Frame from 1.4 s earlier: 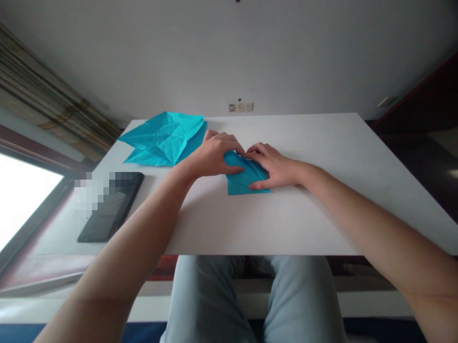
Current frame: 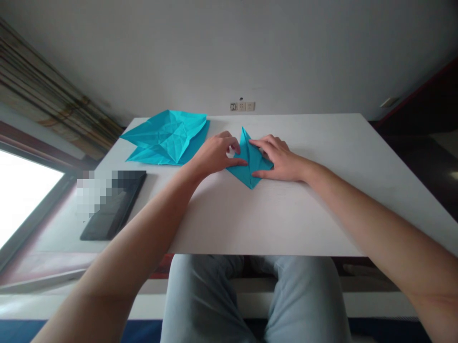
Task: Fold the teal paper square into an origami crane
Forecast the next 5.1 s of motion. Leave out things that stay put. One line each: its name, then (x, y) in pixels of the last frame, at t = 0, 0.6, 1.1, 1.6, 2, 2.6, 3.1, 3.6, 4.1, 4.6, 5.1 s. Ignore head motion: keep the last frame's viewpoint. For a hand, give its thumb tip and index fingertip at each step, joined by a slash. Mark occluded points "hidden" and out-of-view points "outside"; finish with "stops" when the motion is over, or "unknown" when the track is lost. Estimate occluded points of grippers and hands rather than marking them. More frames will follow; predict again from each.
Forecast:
small folded teal origami paper: (250, 160) (251, 160) (253, 161) (261, 179) (261, 179) (259, 178) (259, 178) (255, 165) (252, 163) (251, 161) (252, 156)
left hand: (245, 163)/(238, 154) (255, 183)/(242, 165) (255, 189)/(242, 171) (252, 204)/(247, 182) (251, 205)/(253, 178) (259, 190)/(264, 163) (260, 184)/(260, 158) (254, 168)/(245, 153) (241, 156)/(239, 154) (242, 154)/(239, 154) (245, 146)/(238, 148)
right hand: (252, 176)/(245, 143) (255, 165)/(250, 139) (260, 156)/(256, 141) (266, 152)/(266, 139) (269, 147)/(266, 141) (264, 146)/(268, 144) (260, 147)/(265, 137) (257, 168)/(254, 149) (261, 158)/(262, 156) (262, 160)/(261, 157) (259, 153)/(263, 149)

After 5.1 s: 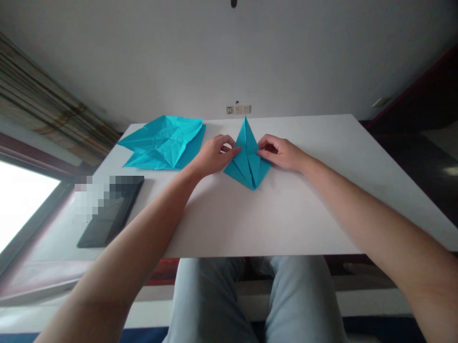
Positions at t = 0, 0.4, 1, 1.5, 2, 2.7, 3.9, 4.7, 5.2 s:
small folded teal origami paper: (248, 158) (251, 160) (249, 156) (243, 143) (243, 143) (240, 133) (244, 155) (248, 167) (247, 166)
left hand: (240, 148)/(234, 151) (243, 146)/(237, 146) (256, 152)/(250, 150) (245, 129)/(241, 134) (244, 131)/(227, 116) (235, 124)/(227, 138) (245, 139)/(243, 141) (245, 164)/(244, 156) (235, 156)/(244, 156)
right hand: (254, 155)/(259, 151) (253, 152)/(260, 147) (254, 145)/(256, 135) (252, 159)/(246, 148) (248, 177)/(239, 161) (252, 151)/(259, 151) (251, 149)/(260, 153) (257, 166)/(255, 159) (259, 178)/(251, 163)

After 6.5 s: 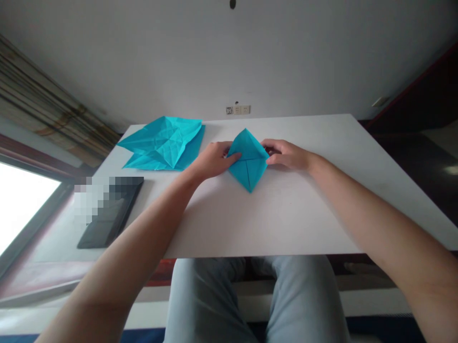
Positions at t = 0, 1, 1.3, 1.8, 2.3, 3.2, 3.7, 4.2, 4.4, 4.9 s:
left hand: (241, 155)/(233, 159) (243, 149)/(233, 157) (245, 151)/(236, 156) (243, 151)/(237, 142) (236, 151)/(241, 148) (243, 153)/(236, 138) (230, 144)/(237, 149) (240, 163)/(237, 155) (242, 166)/(240, 157) (245, 180)/(243, 157)
right hand: (263, 162)/(257, 158) (253, 153)/(251, 153) (253, 156)/(250, 156) (254, 165)/(250, 154) (249, 167)/(250, 154) (251, 167)/(254, 158) (249, 168)/(250, 152) (249, 168)/(250, 151) (249, 167)/(250, 158) (250, 167)/(244, 147)

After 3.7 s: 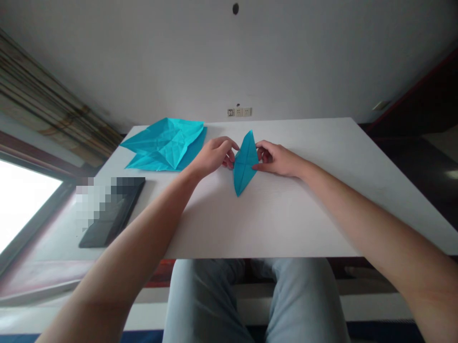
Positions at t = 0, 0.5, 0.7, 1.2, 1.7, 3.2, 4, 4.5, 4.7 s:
left hand: (231, 146)/(238, 151) (241, 165)/(237, 157) (243, 167)/(241, 159) (246, 182)/(244, 159) (245, 194)/(246, 160) (243, 173)/(245, 163) (243, 161)/(242, 164) (240, 166)/(240, 168) (241, 167)/(242, 162)
right hand: (250, 170)/(250, 154) (250, 170)/(251, 154) (250, 169)/(251, 160) (251, 168)/(245, 149) (251, 163)/(243, 154) (253, 163)/(253, 159) (252, 161)/(254, 163) (253, 164)/(256, 165) (253, 162)/(252, 160)

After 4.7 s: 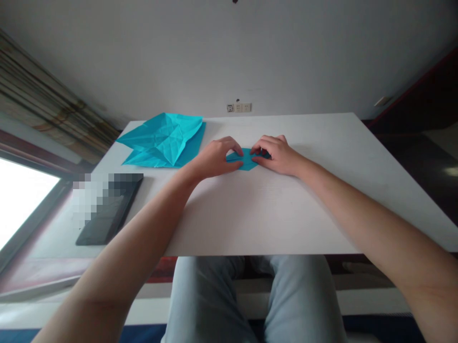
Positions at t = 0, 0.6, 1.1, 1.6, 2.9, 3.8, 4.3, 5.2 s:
left hand: (240, 163)/(242, 159) (244, 161)/(242, 154) (238, 165)/(232, 150) (241, 165)/(237, 147) (242, 158)/(242, 156) (244, 166)/(239, 162) (244, 166)/(233, 162) (244, 168)/(237, 157)
right hand: (254, 158)/(252, 156) (251, 156)/(251, 154) (251, 160)/(254, 150) (253, 164)/(258, 152) (251, 169)/(246, 158) (252, 156)/(259, 160) (254, 156)/(262, 156) (254, 156)/(260, 156)

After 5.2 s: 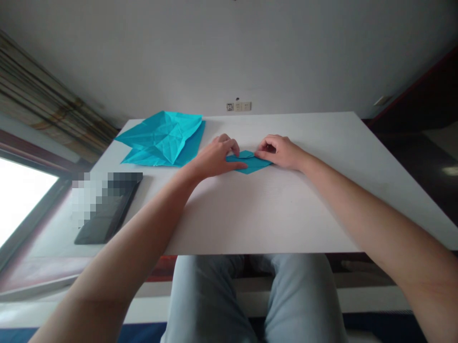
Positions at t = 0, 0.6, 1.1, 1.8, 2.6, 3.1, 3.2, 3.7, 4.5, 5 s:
small folded teal origami paper: (248, 161) (250, 158) (250, 152) (253, 142) (251, 154) stops
left hand: (244, 167)/(237, 156) (245, 162)/(238, 151) (251, 158)/(238, 152) (249, 152)/(241, 149) (238, 158)/(244, 155) (238, 161)/(243, 158) (237, 160)/(243, 157) (247, 173)/(246, 167) (243, 163)/(246, 158) (242, 165)/(246, 161)
right hand: (253, 155)/(260, 155) (255, 151)/(263, 149) (256, 150)/(262, 148) (259, 139)/(262, 140) (261, 152)/(253, 155) (256, 162)/(254, 159) (254, 163)/(253, 158) (255, 169)/(257, 165) (251, 164)/(251, 159) (254, 166)/(253, 153)

